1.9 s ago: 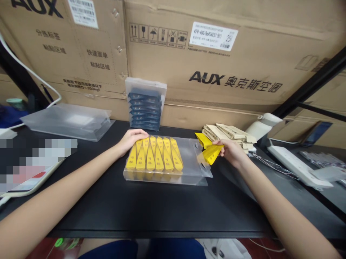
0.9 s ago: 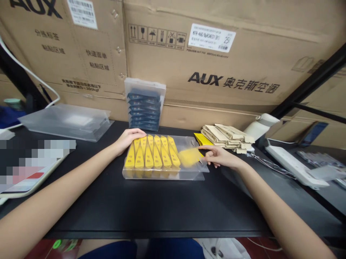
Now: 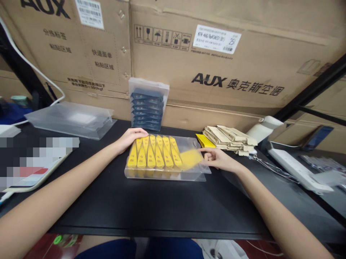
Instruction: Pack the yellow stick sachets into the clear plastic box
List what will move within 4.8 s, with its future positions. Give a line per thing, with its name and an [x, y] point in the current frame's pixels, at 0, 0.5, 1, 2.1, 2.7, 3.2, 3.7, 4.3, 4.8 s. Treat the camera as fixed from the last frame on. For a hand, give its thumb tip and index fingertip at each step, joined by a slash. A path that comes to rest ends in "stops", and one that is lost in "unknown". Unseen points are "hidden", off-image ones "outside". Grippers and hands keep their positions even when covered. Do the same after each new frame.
right hand: [200, 163]/[195, 152] [201, 160]/[200, 156] [199, 155]/[198, 148] [204, 149]/[206, 152] [202, 155]/[199, 156] [201, 157]/[197, 159] [199, 156]/[192, 147] [197, 154]/[192, 143] [195, 153]/[191, 149]

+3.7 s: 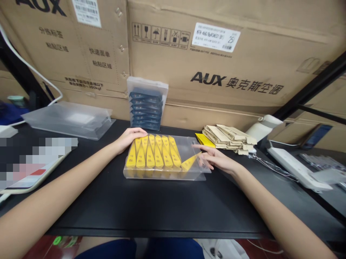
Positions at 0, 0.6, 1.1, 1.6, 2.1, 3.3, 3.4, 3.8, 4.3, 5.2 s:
right hand: [199, 156]/[191, 146] [196, 153]/[192, 142] [195, 152]/[191, 148] [195, 153]/[190, 149] [196, 156]/[188, 151] [194, 158]/[186, 153] [192, 159]/[185, 154] [195, 159]/[184, 152] [195, 160]/[184, 152] [197, 156]/[189, 152]

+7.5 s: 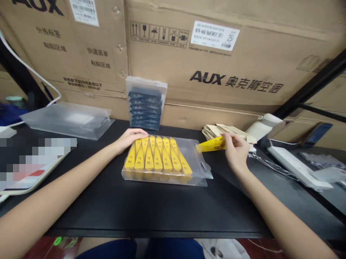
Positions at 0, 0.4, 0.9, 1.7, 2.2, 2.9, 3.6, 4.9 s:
yellow wedge-shaped sachet: [212, 145] [213, 162] [207, 165] [203, 164] [204, 166] [195, 159] [193, 161] [191, 161]
right hand: [224, 133]/[220, 134] [205, 142]/[208, 144] [201, 148]/[201, 148] [200, 149]/[197, 148] [199, 152]/[193, 150] [198, 152]/[197, 147] [200, 153]/[191, 146] [197, 159]/[186, 151]

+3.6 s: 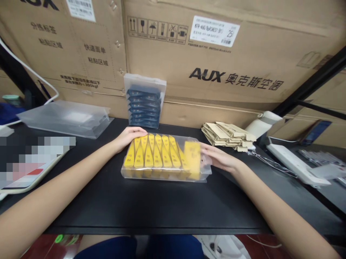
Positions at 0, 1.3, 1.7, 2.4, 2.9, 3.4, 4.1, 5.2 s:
yellow wedge-shaped sachet: [192, 159] [191, 159] [191, 161] [191, 160] [190, 158] [190, 157] [189, 156] [186, 152]
right hand: [200, 152]/[191, 144] [197, 158]/[186, 150] [195, 155]/[187, 150] [199, 166]/[187, 149] [199, 167]/[185, 146] [196, 162]/[186, 148] [198, 166]/[186, 151] [194, 162]/[185, 149]

